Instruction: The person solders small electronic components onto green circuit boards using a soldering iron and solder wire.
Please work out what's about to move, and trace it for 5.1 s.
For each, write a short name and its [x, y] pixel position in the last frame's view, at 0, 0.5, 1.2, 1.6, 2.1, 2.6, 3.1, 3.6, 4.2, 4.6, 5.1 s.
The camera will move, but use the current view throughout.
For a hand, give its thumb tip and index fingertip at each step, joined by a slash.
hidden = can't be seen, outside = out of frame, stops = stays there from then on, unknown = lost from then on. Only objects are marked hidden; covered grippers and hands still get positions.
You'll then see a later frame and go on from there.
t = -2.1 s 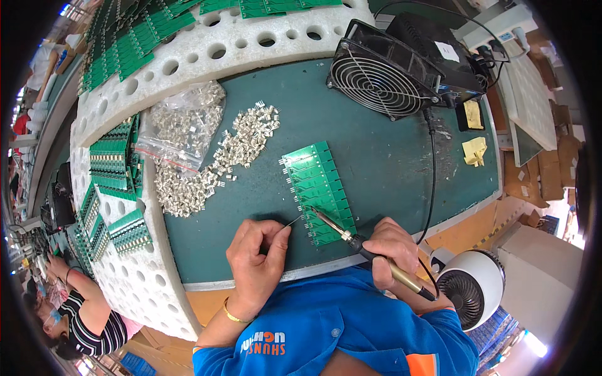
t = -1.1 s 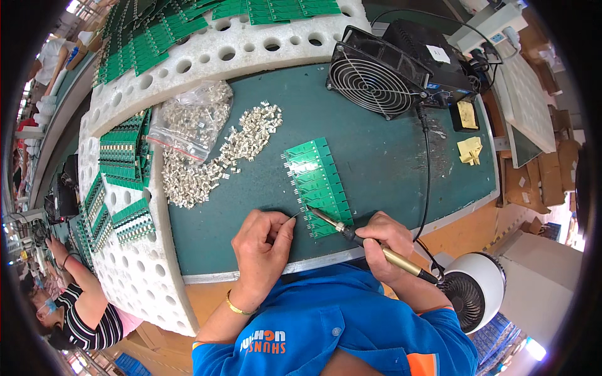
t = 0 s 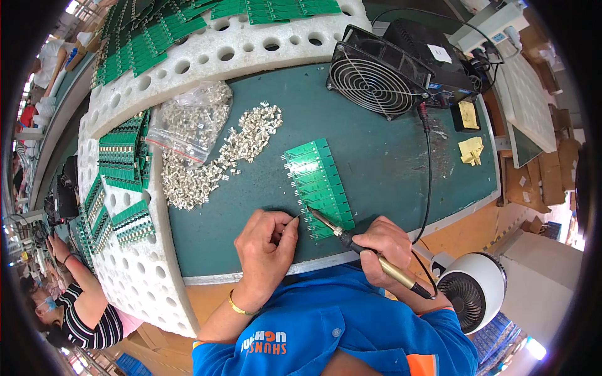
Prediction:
thin solder wire: [298, 216] [299, 218] [300, 216] [301, 215] [302, 217] [302, 217] [302, 217] [302, 217] [303, 216] [299, 220] [272, 221]
right hand: [355, 249]/[359, 240] [356, 257]/[359, 245] [362, 241]/[362, 235] [361, 241]/[360, 236] [356, 251]/[360, 240] [361, 258]/[362, 241] [352, 268]/[358, 246] [346, 268]/[355, 250] [350, 267]/[357, 250] [353, 267]/[359, 251] [367, 267]/[368, 244]

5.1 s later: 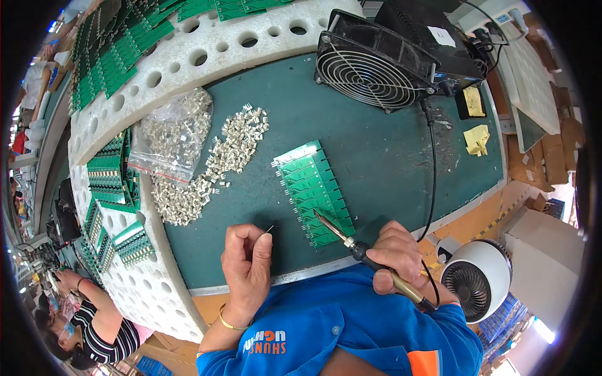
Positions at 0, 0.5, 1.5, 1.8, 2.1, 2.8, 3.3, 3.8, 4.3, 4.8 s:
soldering iron with gold and black handle: [373, 262] [373, 262] [372, 269] [371, 268] [371, 268] [369, 270] [369, 272] stops
thin solder wire: [269, 229] [287, 230] [296, 228] [297, 228] [299, 228] [303, 228] stops
left hand: [268, 235]/[257, 237] [280, 236]/[274, 242] [291, 233]/[283, 239] [291, 233]/[283, 238] [293, 233]/[287, 239] [298, 232]/[290, 239] stops
right hand: [369, 275]/[370, 251] [369, 279]/[367, 253] [362, 272]/[364, 256] [363, 270]/[364, 256] [362, 265]/[363, 256] [357, 269]/[360, 260] [359, 269]/[361, 262] [360, 274]/[362, 264] stops

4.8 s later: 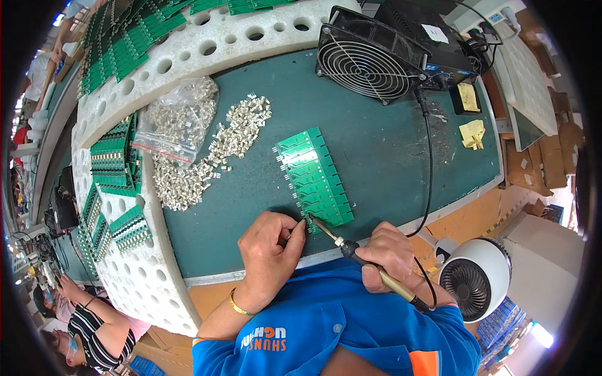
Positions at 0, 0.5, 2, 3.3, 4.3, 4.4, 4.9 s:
soldering iron with gold and black handle: [368, 263] [372, 264] [397, 225] [377, 257] [371, 265] stops
thin solder wire: [305, 219] [299, 220] [276, 224] [299, 225] stops
left hand: [300, 223]/[292, 229] [293, 227]/[286, 233] [269, 229]/[265, 232] [295, 231]/[289, 237] [300, 233]/[294, 238] stops
right hand: [357, 265]/[359, 251] [362, 267]/[366, 255] [391, 217]/[388, 212] [369, 265]/[367, 245] [360, 277]/[363, 255] [360, 278]/[363, 256] unknown

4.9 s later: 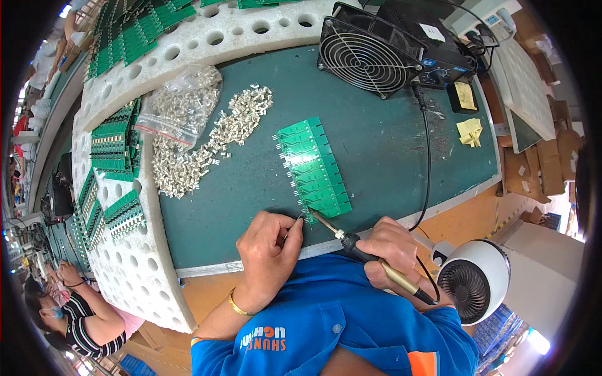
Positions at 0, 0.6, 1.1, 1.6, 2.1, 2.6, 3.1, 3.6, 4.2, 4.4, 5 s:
soldering iron with gold and black handle: [370, 258] [370, 261] [370, 261] [361, 270] [365, 273] [371, 256] [370, 259] [372, 256] stops

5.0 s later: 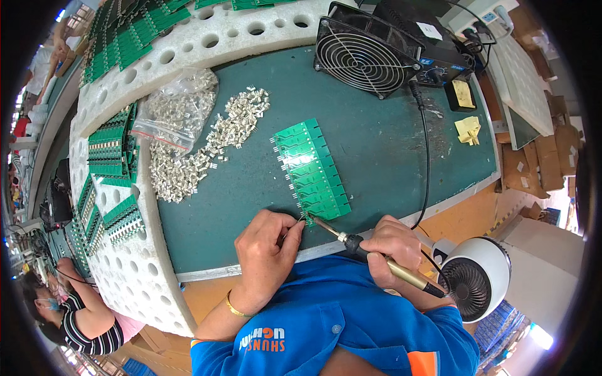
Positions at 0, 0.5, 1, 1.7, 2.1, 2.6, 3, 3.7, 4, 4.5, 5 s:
thin solder wire: [302, 218] [302, 217] [302, 219] [302, 220] [304, 226] [279, 223] [283, 232] [301, 225] stops
left hand: [298, 223]/[292, 225] [298, 223]/[292, 227] [297, 223]/[293, 226] [297, 223]/[293, 226] [299, 230]/[295, 231] [280, 229]/[270, 233] [276, 235]/[269, 237] [294, 234]/[291, 237] stops
right hand: [363, 252]/[366, 246] [363, 250]/[366, 244] [363, 252]/[365, 245] [364, 252]/[367, 246] [368, 255]/[369, 249] [377, 253]/[377, 244] [378, 246]/[377, 239] [372, 248]/[372, 245] [370, 246]/[371, 244] [368, 265]/[368, 249] [368, 267]/[368, 249]

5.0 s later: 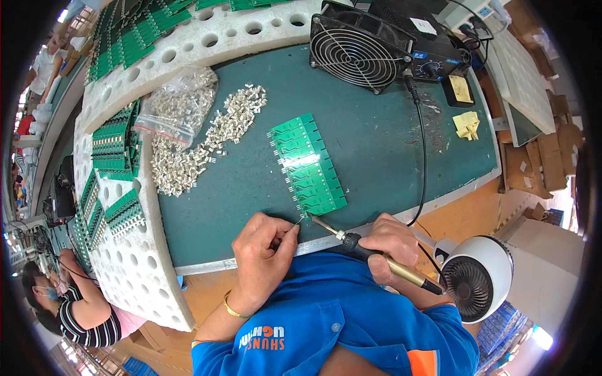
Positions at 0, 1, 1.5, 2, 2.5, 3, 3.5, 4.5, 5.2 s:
soldering iron with gold and black handle: [373, 254] [372, 261] [367, 268] [364, 267] [360, 270] [374, 262] [380, 241] [385, 225] [391, 227]
right hand: [363, 261]/[364, 243] [360, 271]/[362, 250] [349, 285]/[358, 255] [348, 289]/[356, 258] [343, 284]/[353, 260] [362, 270]/[367, 252] [368, 235]/[370, 233] [369, 218]/[370, 217] [375, 220]/[378, 219]

